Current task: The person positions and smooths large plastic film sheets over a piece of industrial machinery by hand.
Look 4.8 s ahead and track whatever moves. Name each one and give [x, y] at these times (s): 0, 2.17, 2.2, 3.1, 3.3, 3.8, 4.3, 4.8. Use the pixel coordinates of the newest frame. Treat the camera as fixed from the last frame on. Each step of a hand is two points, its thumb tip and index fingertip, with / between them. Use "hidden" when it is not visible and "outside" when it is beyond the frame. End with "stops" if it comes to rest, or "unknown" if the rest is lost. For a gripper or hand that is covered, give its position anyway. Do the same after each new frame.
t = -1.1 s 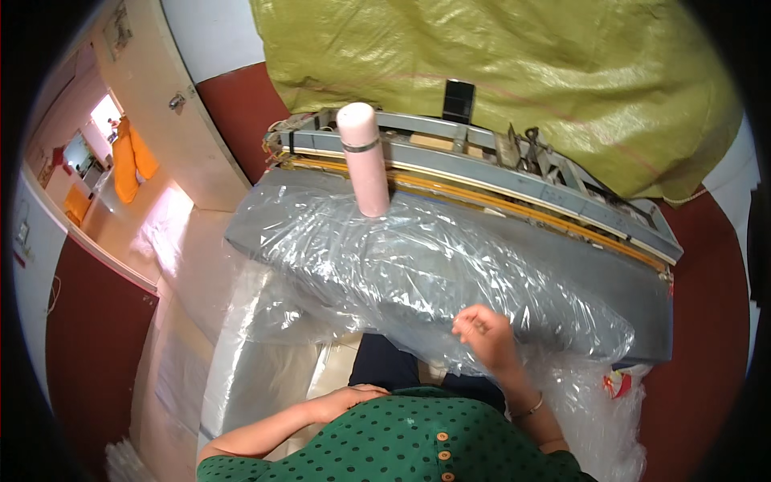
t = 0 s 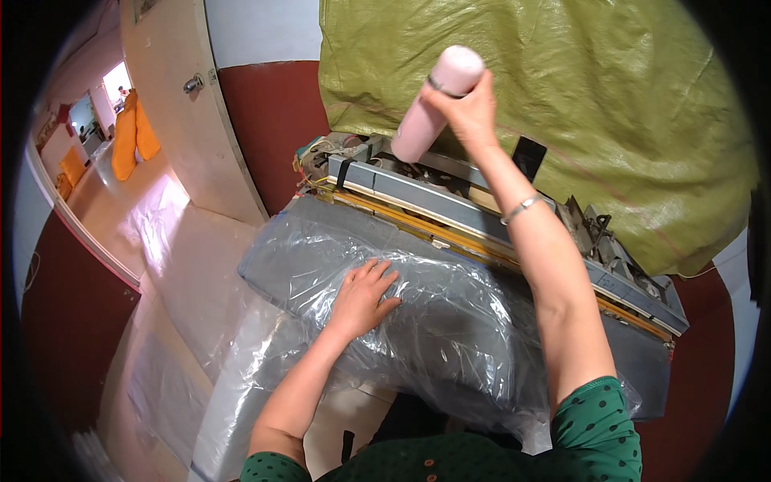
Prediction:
pink thermos bottle: [434, 106] [412, 136] stops
clear plastic film sheet: [416, 319] [429, 318] [427, 317] [448, 365] [446, 362] [450, 369] [460, 369] [459, 358]
left hand: [396, 301]/[395, 274] [381, 283]/[384, 259] [379, 281]/[382, 258] [331, 275]/[335, 261] [312, 258]/[316, 255] [327, 230]/[322, 211] [528, 466]/[529, 463] [468, 449]/[465, 415]
right hand: [427, 91]/[470, 69] [509, 299]/[520, 292] [503, 298]/[514, 292] [655, 371]/[655, 377] [653, 366]/[653, 370] stops

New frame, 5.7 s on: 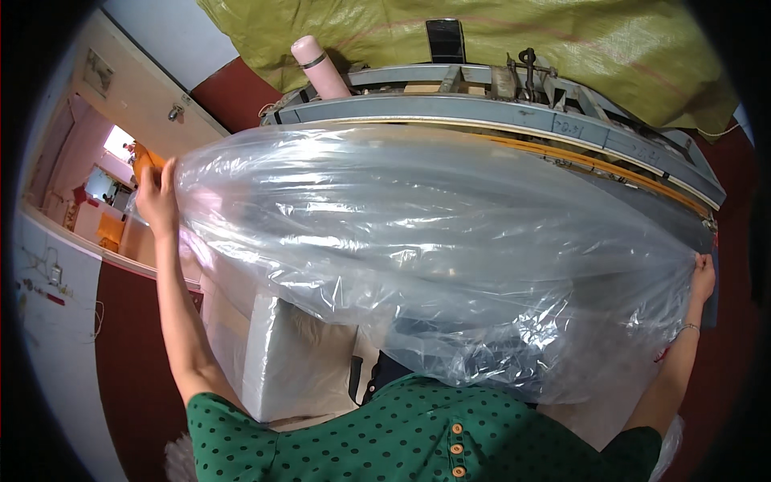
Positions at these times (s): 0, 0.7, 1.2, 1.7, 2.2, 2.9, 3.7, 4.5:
clear plastic film sheet: [440, 247] [464, 272] [476, 276] [512, 253] [511, 243] [511, 243] [527, 260] [502, 241]
left hand: [171, 166]/[162, 174] [361, 216]/[356, 185] [362, 188]/[361, 177] [311, 137]/[319, 140] [320, 134]/[318, 139] [303, 139]/[307, 140] [305, 142]/[308, 143] [312, 139]/[310, 146]
right hand: [700, 254]/[702, 262] [703, 264]/[704, 270] [719, 277]/[718, 274] [725, 247]/[721, 249] [684, 200]/[686, 208] [695, 210]/[697, 210] [710, 230]/[710, 232] [681, 201]/[685, 208]

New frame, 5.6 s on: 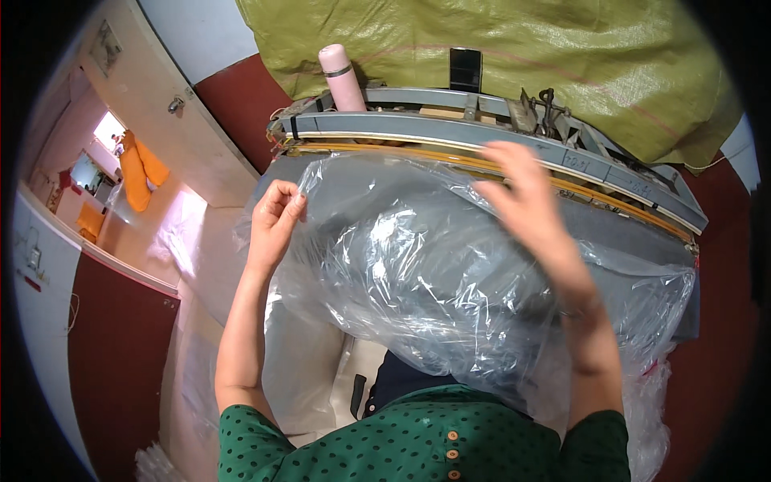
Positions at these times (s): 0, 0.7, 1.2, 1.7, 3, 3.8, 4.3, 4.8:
clear plastic film sheet: [446, 271] [519, 342] [496, 277] [546, 308] [530, 310] [509, 312] [519, 305] [511, 273]
left hand: [302, 197]/[300, 200] [301, 283]/[301, 280] [243, 162]/[236, 156] [305, 155]/[301, 152] [365, 207]/[371, 170] [437, 239]/[439, 224] [426, 200]/[422, 197] [337, 146]/[338, 152]
right hand: [491, 183]/[498, 151] [722, 335]/[720, 337] [698, 294]/[698, 294] [691, 291]/[694, 296] [691, 293]/[693, 295] [691, 288]/[691, 294] [720, 311]/[716, 309] [663, 223]/[661, 229]

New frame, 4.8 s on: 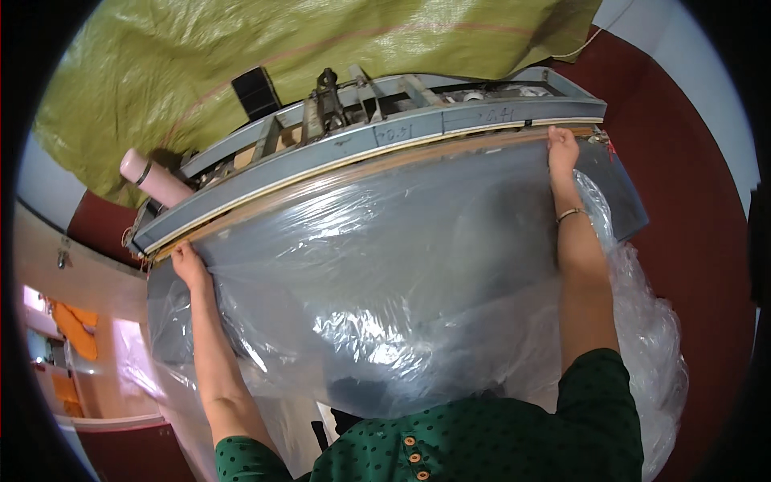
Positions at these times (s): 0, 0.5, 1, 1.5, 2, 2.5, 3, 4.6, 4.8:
clear plastic film sheet: [392, 277] [389, 270] [397, 284] [361, 371] [336, 388] [350, 301] [379, 294] [371, 329] [377, 316]
left hand: [184, 239]/[188, 244] [175, 244]/[178, 245] [194, 261]/[202, 269] [237, 314]/[239, 314] [252, 306]/[229, 328] [215, 309]/[183, 291] [187, 283]/[173, 270] [211, 348]/[198, 317] [232, 327]/[223, 305]
right hand: [550, 129]/[551, 134] [566, 130]/[569, 131] [605, 148]/[604, 148] [306, 289]/[273, 250] [264, 301]/[252, 287] [562, 144]/[559, 141] [620, 177]/[620, 174] [613, 169]/[616, 174] [609, 167]/[613, 171]

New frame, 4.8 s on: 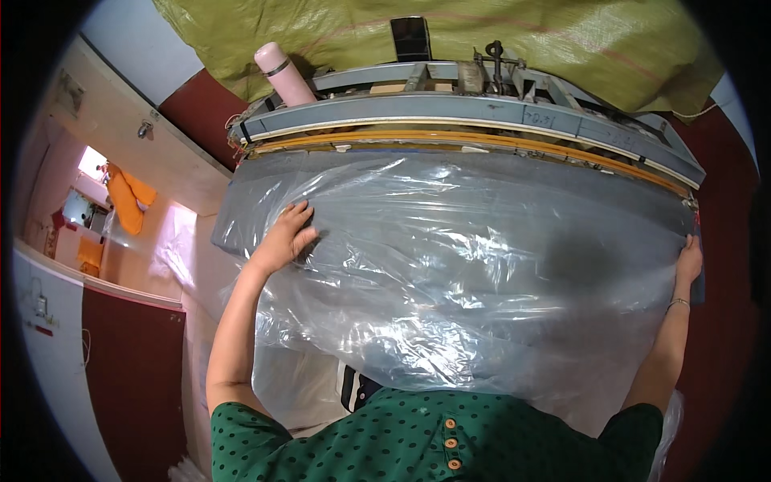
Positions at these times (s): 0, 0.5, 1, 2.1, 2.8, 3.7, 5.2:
clear plastic film sheet: [458, 277] [465, 276] [470, 280] [493, 242] [441, 254] [472, 297] [439, 274]
left hand: [317, 234]/[314, 211] [361, 211]/[355, 195] [361, 184]/[353, 179] [294, 141]/[292, 148] [239, 182]/[235, 181] [277, 281]/[282, 271] [294, 183]/[294, 186]
right hand: [690, 235]/[691, 242] [696, 240]/[695, 243] [730, 284]/[729, 277] [673, 188]/[673, 193] [484, 146]/[493, 140] [671, 245]/[673, 252] [674, 252]/[673, 260]

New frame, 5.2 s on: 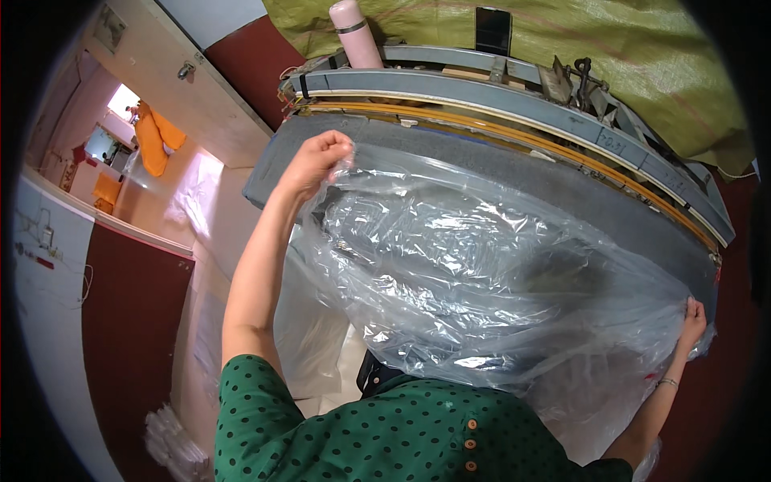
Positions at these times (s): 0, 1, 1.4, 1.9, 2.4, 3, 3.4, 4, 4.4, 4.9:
clear plastic film sheet: [482, 271] [519, 260] [523, 245] [522, 248] [509, 289] [463, 316] [563, 308] [549, 301] [503, 268] [468, 207]
left hand: [350, 148]/[349, 151] [336, 116]/[338, 121] [351, 105]/[347, 113] [332, 117]/[330, 119] [408, 177]/[412, 166] [379, 219]/[383, 188] [362, 286]/[362, 287] [312, 256]/[322, 248] [312, 179]/[303, 146] [248, 98]/[239, 91]
right hand: [691, 299]/[689, 307] [691, 241]/[689, 244] [690, 228]/[691, 238] [697, 233]/[695, 234] [720, 277]/[722, 270] [462, 193]/[457, 197] [728, 190]/[723, 185] [722, 251]/[721, 249] [716, 287]/[716, 289] [709, 301]/[709, 305]

